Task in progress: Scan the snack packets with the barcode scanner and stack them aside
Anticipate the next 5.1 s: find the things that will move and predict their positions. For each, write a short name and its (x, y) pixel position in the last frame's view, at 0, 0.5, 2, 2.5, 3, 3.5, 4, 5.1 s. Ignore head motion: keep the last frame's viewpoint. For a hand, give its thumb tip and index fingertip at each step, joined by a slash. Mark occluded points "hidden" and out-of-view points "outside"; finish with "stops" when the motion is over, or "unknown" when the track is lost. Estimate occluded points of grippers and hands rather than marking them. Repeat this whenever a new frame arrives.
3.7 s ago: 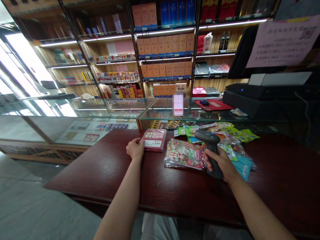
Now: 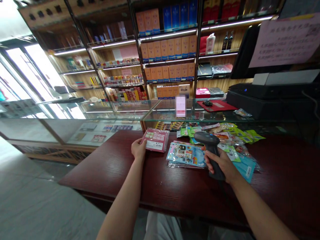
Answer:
black barcode scanner: (211, 151) (210, 150) (215, 160) (201, 167) (205, 169) (211, 170) (220, 170) (223, 166)
light blue packet: (186, 154) (186, 154) (173, 131) (174, 131) (174, 132) (156, 135) (154, 139) (153, 138)
yellow packet: hidden hidden (181, 152) (181, 152) (181, 152) (181, 152) (181, 152) (178, 126)
left hand: (146, 140)/(145, 139) (146, 141)/(142, 140) (170, 139)/(170, 136) (171, 141)/(171, 138) (171, 141)/(172, 139) (149, 137)/(148, 136) (147, 141)/(143, 139) (171, 141)/(174, 139)
right hand: (204, 151)/(204, 150) (204, 151)/(204, 151) (205, 160)/(209, 161) (191, 168)/(194, 168) (194, 169)/(197, 169) (200, 168)/(202, 167) (208, 167)/(210, 166) (211, 164)/(213, 164)

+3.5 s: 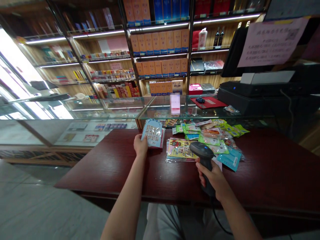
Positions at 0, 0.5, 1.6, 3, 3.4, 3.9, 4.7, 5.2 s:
black barcode scanner: (205, 163) (212, 162) (215, 159) (203, 165) (205, 165) (208, 165) (216, 164) (216, 164)
yellow packet: (181, 149) (181, 149) (176, 126) (171, 130) (169, 127) (153, 137) stops
left hand: (146, 136)/(145, 135) (144, 140)/(140, 138) (168, 139)/(171, 136) (169, 137)/(169, 134) (166, 137)/(166, 136) (146, 138)/(143, 139) (181, 160)/(182, 153) (172, 153)/(175, 149)
right hand: (195, 162)/(197, 161) (202, 161)/(204, 160) (205, 158)/(206, 157) (195, 165)/(196, 164) (196, 165)/(198, 164) (198, 166)/(199, 163) (205, 163)/(206, 162) (205, 163)/(205, 162)

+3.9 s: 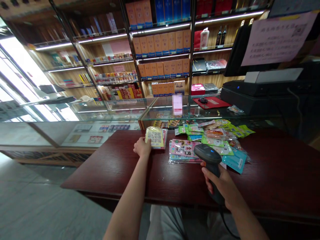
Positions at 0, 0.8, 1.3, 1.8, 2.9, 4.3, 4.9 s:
black barcode scanner: (211, 167) (219, 166) (219, 165) (216, 165) (203, 163) (208, 166) (209, 167)
light pink packet: (183, 149) (183, 149) (188, 148) (176, 122) (174, 128) (154, 138) (155, 138)
left hand: (149, 139)/(146, 139) (184, 161)/(184, 154) (174, 154)/(178, 150) (169, 136)/(169, 136) (171, 140)/(169, 139) (145, 143)/(144, 143) (159, 146)/(153, 142)
right hand: (201, 167)/(202, 165) (209, 164)/(210, 163) (208, 164)/(209, 163) (206, 166)/(206, 164) (193, 166)/(195, 163) (199, 168)/(199, 165) (199, 168)/(200, 165)

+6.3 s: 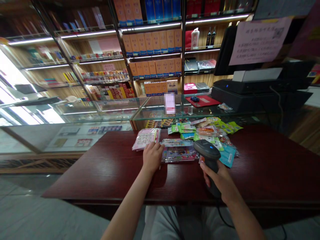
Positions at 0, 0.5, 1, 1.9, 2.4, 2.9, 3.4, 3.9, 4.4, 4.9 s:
black barcode scanner: (210, 162) (202, 163) (195, 164) (198, 163) (202, 163) (200, 164) (207, 161) (211, 162) (211, 161) (201, 162)
light blue packet: (178, 143) (161, 122) (163, 126) (165, 125) (147, 136) (144, 140) stops
purple packet: (179, 154) (179, 154) (179, 154) (179, 154) (179, 154) (179, 154) (179, 154) (179, 154) (178, 147) (163, 131)
left hand: (163, 149)/(165, 147) (159, 136)/(157, 137) (161, 138)/(160, 139) (161, 138)/(160, 138) (140, 141)/(139, 140) (133, 145)/(134, 143) (168, 147)/(169, 143) (176, 163)/(174, 153) (173, 160)/(173, 157) (155, 140)/(156, 140)
right hand: (200, 162)/(200, 161) (193, 165)/(194, 163) (186, 167)/(191, 167) (189, 166)/(191, 163) (192, 166)/(194, 162) (190, 167)/(192, 163) (197, 162)/(198, 160) (200, 161)/(203, 160) (201, 160)/(202, 159) (192, 163)/(194, 161)

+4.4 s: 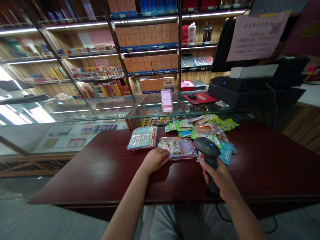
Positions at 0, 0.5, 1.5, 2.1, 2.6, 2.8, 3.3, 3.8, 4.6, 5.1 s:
black barcode scanner: (210, 159) (200, 161) (184, 168) (187, 167) (196, 165) (196, 165) (203, 162) (208, 162) (211, 159) (199, 164)
purple packet: (177, 147) (160, 130) (147, 128) (147, 127) (137, 132) (140, 137) (142, 137) (138, 138) stops
dark pink illustrated packet: hidden (175, 149) (175, 149) (175, 149) (175, 149) (175, 149) (175, 149) (175, 149) (176, 145) (162, 126)
left hand: (171, 159)/(171, 156) (152, 139)/(153, 139) (144, 139)/(143, 140) (144, 139)/(143, 140) (131, 136)/(129, 136) (131, 139)/(130, 140) (148, 139)/(147, 135) (174, 162)/(172, 150) (154, 149)/(159, 143) (155, 137)/(157, 135)
right hand: (199, 159)/(201, 158) (190, 163)/(192, 159) (176, 172)/(178, 170) (178, 171)/(180, 167) (187, 168)/(188, 164) (188, 169)/(189, 164) (193, 163)/(194, 160) (199, 162)/(200, 160) (200, 161)/(203, 161) (190, 166)/(192, 162)

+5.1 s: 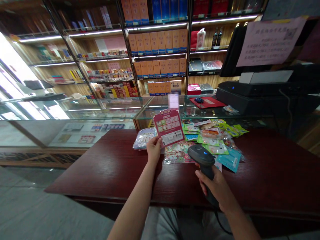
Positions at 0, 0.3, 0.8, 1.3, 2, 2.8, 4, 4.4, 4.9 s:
black barcode scanner: (205, 167) (199, 167) (201, 164) (203, 165) (204, 166) (208, 164) (215, 163) stops
dark pink illustrated packet: (169, 127) (168, 129) (170, 131) (168, 129) (146, 137) stops
dark pink illustrated packet: (179, 153) (179, 153) (179, 153) (179, 153) (179, 153) (179, 153) (179, 153) (182, 151) (178, 136)
left hand: (162, 138)/(163, 136) (161, 139)/(162, 138) (162, 140)/(163, 140) (161, 139)/(161, 138) (134, 139)/(134, 140) (141, 139)/(138, 134) (178, 160)/(179, 155) (178, 163)/(178, 158) (164, 140)/(166, 137)
right hand: (196, 169)/(197, 165) (190, 170)/(192, 166) (191, 165)/(194, 164) (193, 166)/(195, 164) (194, 167)/(195, 164) (198, 164)/(199, 162) (203, 163)/(205, 161) stops

